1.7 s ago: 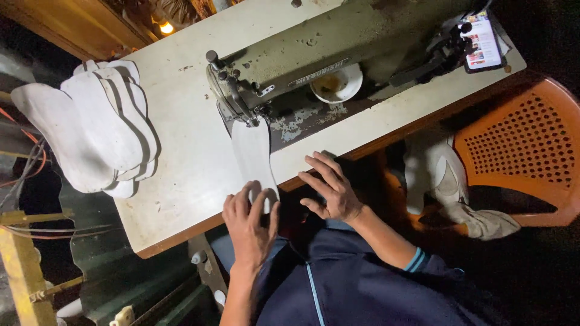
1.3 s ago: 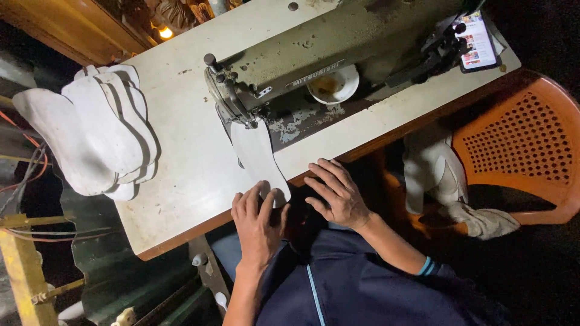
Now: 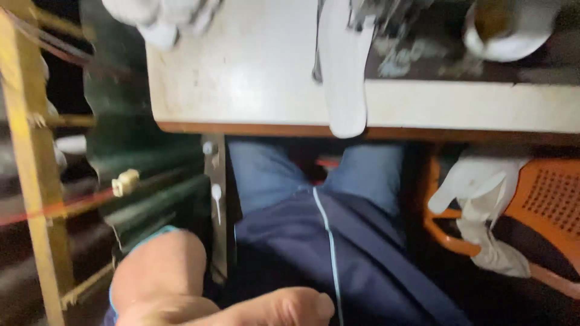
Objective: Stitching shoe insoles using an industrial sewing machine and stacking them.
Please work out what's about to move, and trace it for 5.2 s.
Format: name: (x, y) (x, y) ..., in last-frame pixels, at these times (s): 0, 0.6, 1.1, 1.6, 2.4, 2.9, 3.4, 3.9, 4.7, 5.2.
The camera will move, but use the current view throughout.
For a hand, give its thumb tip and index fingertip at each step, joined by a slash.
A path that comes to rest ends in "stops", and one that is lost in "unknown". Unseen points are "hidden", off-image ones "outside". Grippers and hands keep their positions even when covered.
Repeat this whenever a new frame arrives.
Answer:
white shoe insole: (344, 63) (344, 63) (354, 78) (363, 70) (348, 58) (340, 44) (345, 34) (356, 26) (369, 2) outside
white shoe insole: (471, 177) (471, 177) (471, 177) (471, 177) (417, 176) (356, 167) (349, 164) (347, 164) (347, 158) (348, 150)

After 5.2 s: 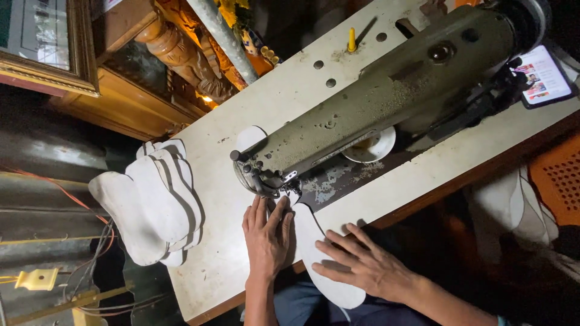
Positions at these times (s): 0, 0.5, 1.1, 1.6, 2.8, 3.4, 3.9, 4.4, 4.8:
white shoe insole: (266, 165) (268, 159) (266, 150) (266, 150) (238, 165) (225, 192) (143, 208) stops
white shoe insole: (322, 257) (320, 254) (315, 244) (311, 237) (296, 225) (292, 220) (287, 208) (284, 197) (281, 190)
left hand: (289, 216)/(284, 198) (286, 209)/(279, 196) (281, 203)/(277, 201) (270, 205)/(269, 207) (241, 199)/(231, 192) (223, 235)/(210, 207) (207, 221)/(193, 211) (272, 202)/(270, 196) (269, 202)/(268, 196)
right hand: (346, 261)/(315, 262) (334, 254)/(316, 249) (331, 240)/(313, 238) (338, 242)/(307, 232) (321, 269)/(306, 225) (309, 259)/(303, 228) (306, 243)/(299, 219) (299, 235)/(295, 212) (298, 230)/(299, 215)

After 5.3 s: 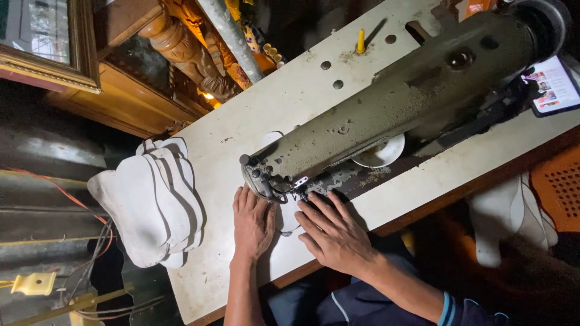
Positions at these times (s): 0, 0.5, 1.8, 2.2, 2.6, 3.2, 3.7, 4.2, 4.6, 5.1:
white shoe insole: (282, 184) (279, 177) (270, 174) (267, 174) (261, 176) (255, 184) (254, 196) (257, 218) (264, 223) (269, 229)
left hand: (273, 206)/(271, 200) (267, 198)/(269, 191) (267, 199)/(264, 183) (267, 200)/(263, 202) (267, 199)/(259, 204) (273, 205)/(256, 194) (277, 216)/(254, 198) (285, 237)/(269, 216) (287, 242)/(265, 224) (278, 261)/(263, 244)
right hand: (299, 237)/(296, 213) (297, 236)/(297, 216) (293, 239)/(298, 204) stops

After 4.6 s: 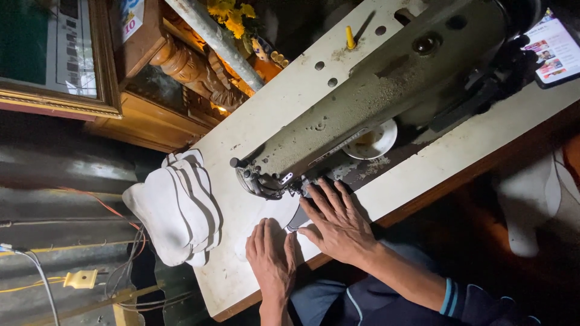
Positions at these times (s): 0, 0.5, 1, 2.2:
white shoe insole: (269, 220) (275, 226) (281, 233) (289, 228)
left hand: (292, 237)/(270, 222) (285, 255)/(270, 240) (291, 270)/(274, 257) (303, 277)/(295, 264)

